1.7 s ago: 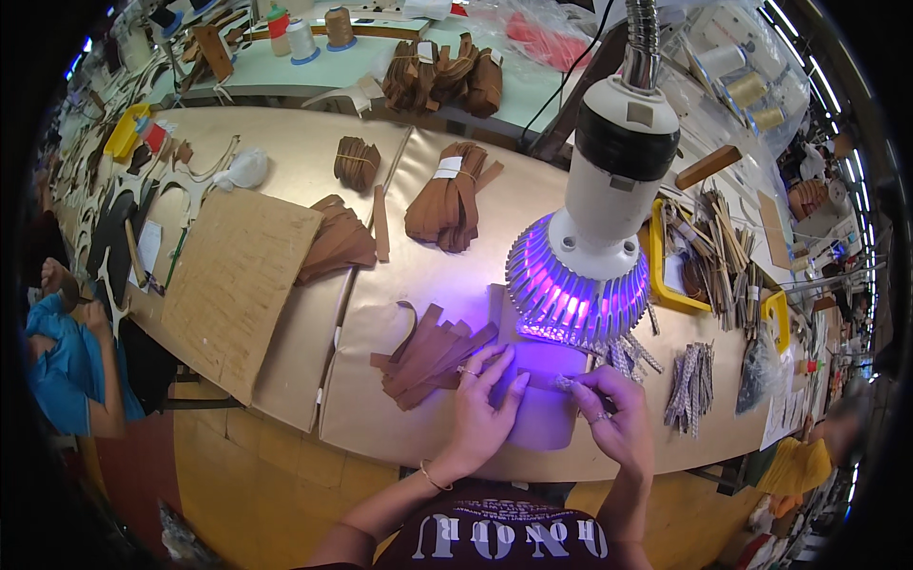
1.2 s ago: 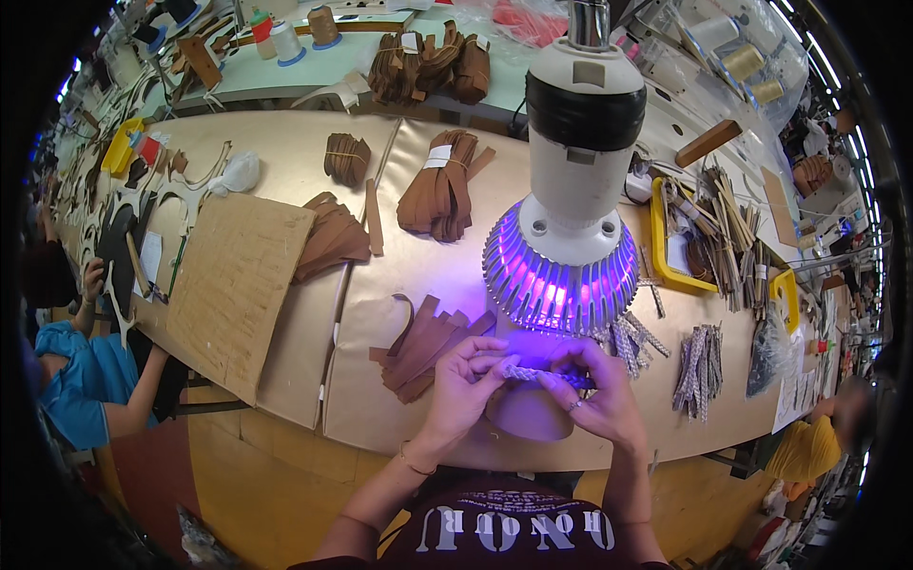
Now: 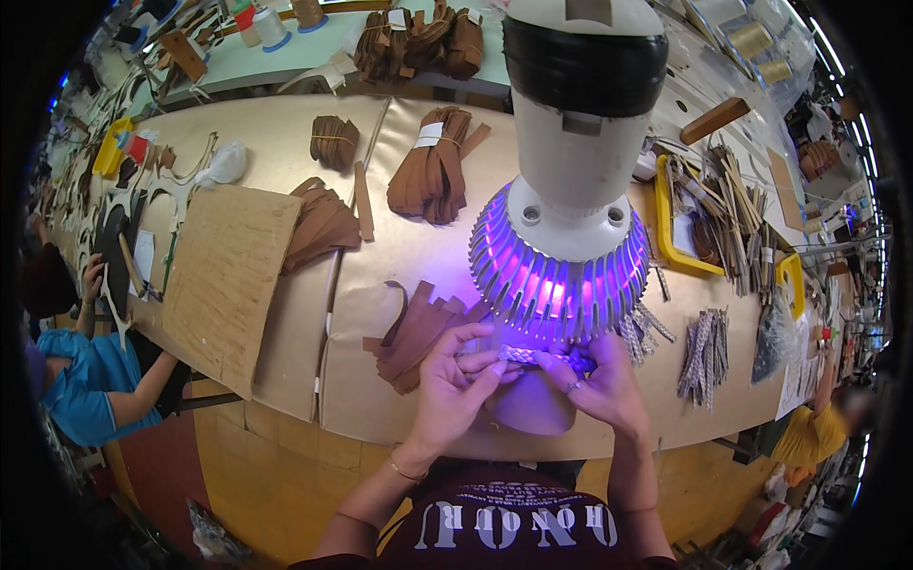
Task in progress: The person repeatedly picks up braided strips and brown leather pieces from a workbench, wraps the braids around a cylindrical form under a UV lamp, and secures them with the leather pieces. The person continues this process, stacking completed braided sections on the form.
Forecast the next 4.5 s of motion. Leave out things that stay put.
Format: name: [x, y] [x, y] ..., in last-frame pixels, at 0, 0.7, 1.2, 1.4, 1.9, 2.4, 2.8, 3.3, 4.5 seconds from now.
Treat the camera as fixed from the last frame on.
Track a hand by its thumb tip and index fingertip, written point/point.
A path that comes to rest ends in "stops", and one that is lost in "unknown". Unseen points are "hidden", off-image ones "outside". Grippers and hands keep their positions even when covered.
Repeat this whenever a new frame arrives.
silver braided strip: [539, 358] [536, 356] [545, 359] [546, 357] [565, 358] [551, 356] [544, 357] [537, 357] [567, 312]
left hand: [499, 364]/[490, 325] [496, 356]/[483, 322] [509, 384]/[513, 359] [514, 389]/[519, 363] [507, 388]/[519, 360] [493, 387]/[506, 358] [486, 386]/[500, 358] [486, 388]/[498, 360] outside
right hand: [539, 361]/[565, 337] [531, 355]/[558, 331] [520, 355]/[540, 349] [523, 350]/[548, 335] [587, 367]/[611, 373] [585, 363]/[594, 377] [576, 362]/[576, 370] [564, 358]/[561, 367] [608, 364]/[605, 385]

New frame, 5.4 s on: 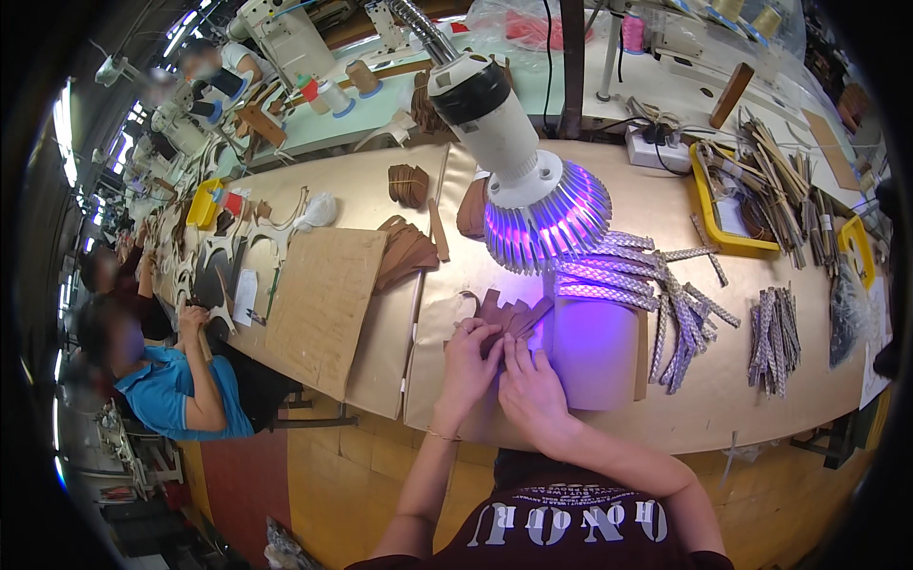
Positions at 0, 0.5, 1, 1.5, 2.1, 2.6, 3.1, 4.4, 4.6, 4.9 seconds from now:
brown leather strip: hidden [492, 338] [544, 374] [597, 358] [603, 328] stops
brown leather strip: hidden hidden hidden hidden hidden [489, 346] [593, 379] [603, 356] stops
left hand: [501, 341]/[497, 328] [492, 335]/[489, 331] [518, 385]/[517, 378] [567, 355]/[561, 331] [506, 321]/[496, 311] [467, 335]/[463, 331] [556, 388]/[559, 376] [509, 339]/[500, 325] [509, 341]/[502, 330] [497, 333]/[495, 332]
right hand: [512, 387]/[516, 366] [509, 388]/[514, 365] [526, 390]/[529, 375] [623, 350]/[615, 359] [654, 336]/[671, 326] [515, 390]/[523, 355] [633, 373]/[638, 373] [657, 350]/[663, 347] [632, 365]/[638, 355] [538, 399]/[542, 382]

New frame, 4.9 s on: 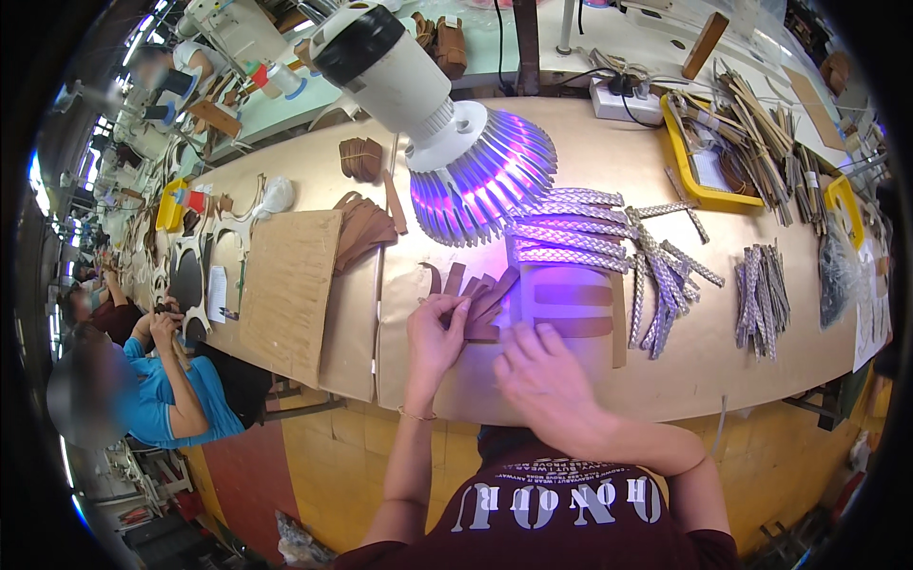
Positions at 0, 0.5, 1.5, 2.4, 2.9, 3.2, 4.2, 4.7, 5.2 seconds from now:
brown leather strip: [464, 306] [493, 320] [573, 355] stops
brown leather strip: hidden hidden hidden [494, 287] [400, 286] [574, 360] [563, 281] [565, 305] [593, 312]
left hand: [464, 305]/[463, 303] [380, 345]/[378, 332] [533, 349]/[523, 333] [505, 289]/[493, 274] [391, 278]/[397, 273] [544, 370]/[548, 352] [536, 296]/[535, 298] [558, 329]/[533, 287] [543, 339]/[559, 284]
right hand: [510, 373]/[513, 354] [466, 370]/[479, 348] [612, 343]/[618, 353] [619, 326]/[625, 326] [615, 329]/[625, 322] [585, 358]/[589, 338] [598, 304]/[605, 294] [592, 322]/[598, 309] [645, 280]/[638, 283]

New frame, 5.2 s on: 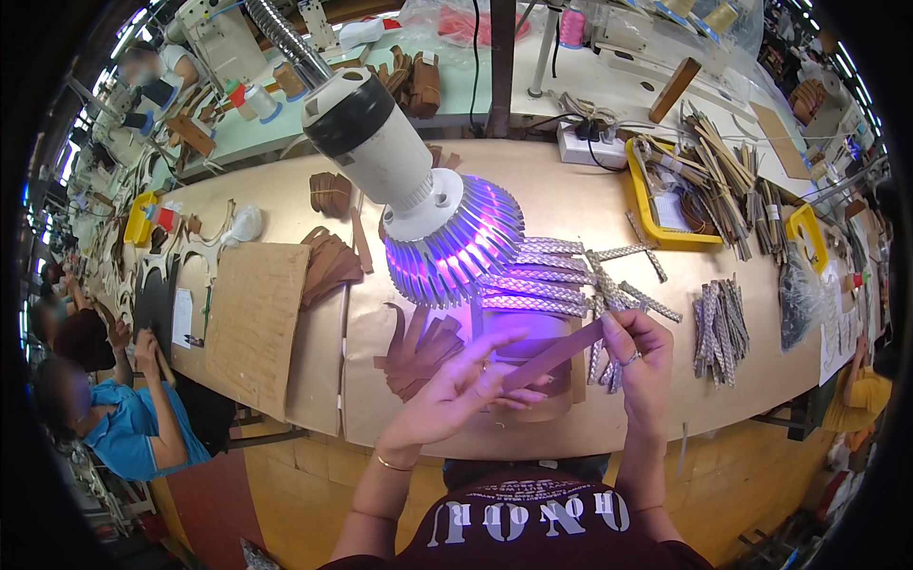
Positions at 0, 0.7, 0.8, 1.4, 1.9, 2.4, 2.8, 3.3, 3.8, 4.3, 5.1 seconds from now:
brown leather strip: [553, 356] [546, 414] [541, 410] [529, 325] [523, 331] [533, 328] stops
left hand: [506, 382]/[520, 328] [535, 427]/[534, 401] [531, 414]/[525, 391] [489, 328]/[488, 331] [477, 331]/[474, 329] [492, 367]/[485, 350] [540, 409]/[522, 347] [549, 422]/[531, 354] [523, 429]/[484, 366] [526, 427]/[484, 364] [503, 328]/[498, 322]
right hand: [603, 324]/[597, 326] [534, 429]/[547, 415] [535, 428]/[543, 408] [566, 319]/[590, 307] [558, 327]/[576, 318] [576, 328]/[576, 325] [538, 331]/[538, 328] [549, 324]/[551, 321] [560, 373]/[572, 356] [551, 394]/[564, 372] [558, 361]/[563, 331]

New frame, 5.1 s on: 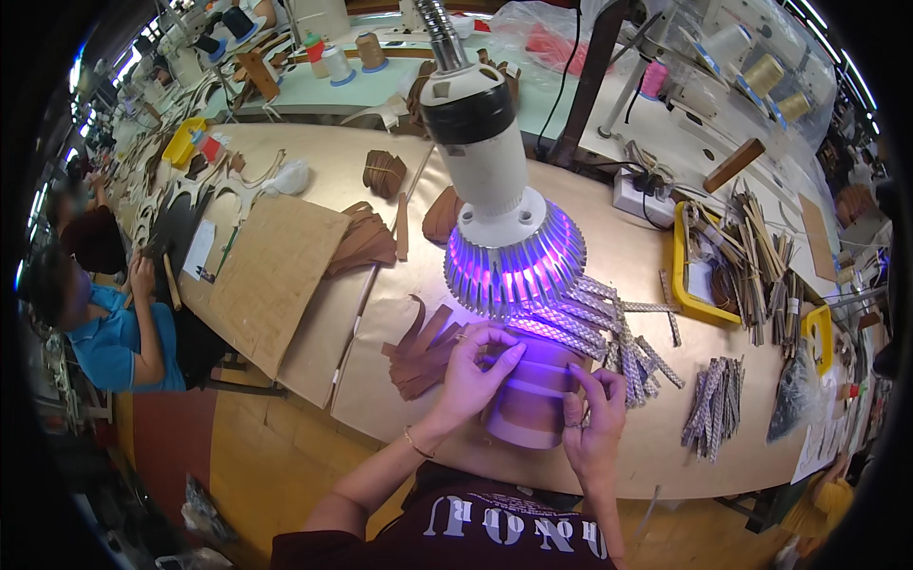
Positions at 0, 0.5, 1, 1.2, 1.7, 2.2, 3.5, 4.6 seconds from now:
silver braided strip: hidden hidden [701, 401] [696, 400] [684, 388] [561, 337] [549, 355] [559, 386]
left hand: [519, 349]/[515, 342] [491, 342]/[491, 331] [426, 318]/[422, 299] [420, 324]/[409, 303] [569, 423]/[587, 381] [509, 325]/[514, 302] [527, 346]/[539, 344] [517, 376]/[520, 364]
right hand: [563, 395]/[576, 368] [552, 399]/[570, 373] [687, 411]/[696, 410] [689, 416]/[696, 419] [686, 424]/[697, 422] [575, 359]/[596, 341] [553, 381]/[544, 365] [565, 399]/[580, 388]

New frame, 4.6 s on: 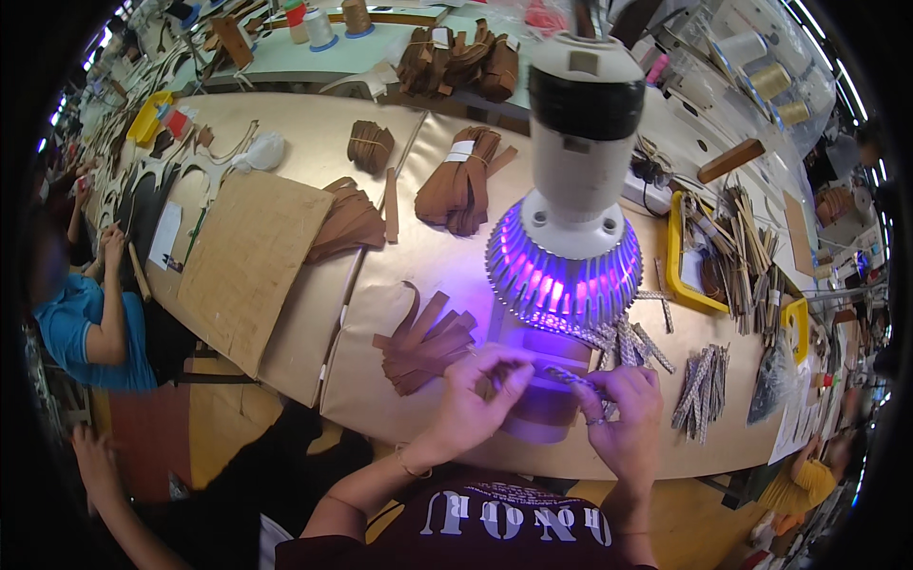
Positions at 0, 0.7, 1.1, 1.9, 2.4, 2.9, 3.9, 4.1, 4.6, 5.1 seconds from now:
silver braided strip: [569, 379] [558, 337] [550, 345] [542, 342] [539, 355] [544, 356] hidden hidden hidden [563, 352]
left hand: [524, 369]/[526, 356] [541, 343]/[542, 330] [526, 338]/[527, 322] [513, 346]/[510, 319] [507, 351]/[495, 324] [507, 349]/[495, 320] [490, 349]/[489, 316] [492, 345]/[490, 315] [518, 378]/[524, 354] [518, 377]/[531, 354]
right hand: [575, 392]/[589, 380] [575, 349]/[581, 352] [561, 353]/[569, 352] [549, 353]/[566, 338] [549, 356]/[563, 335] [554, 353]/[572, 333] [549, 351]/[564, 320] [545, 353]/[565, 319] [542, 355]/[563, 319] [584, 356]/[607, 356]

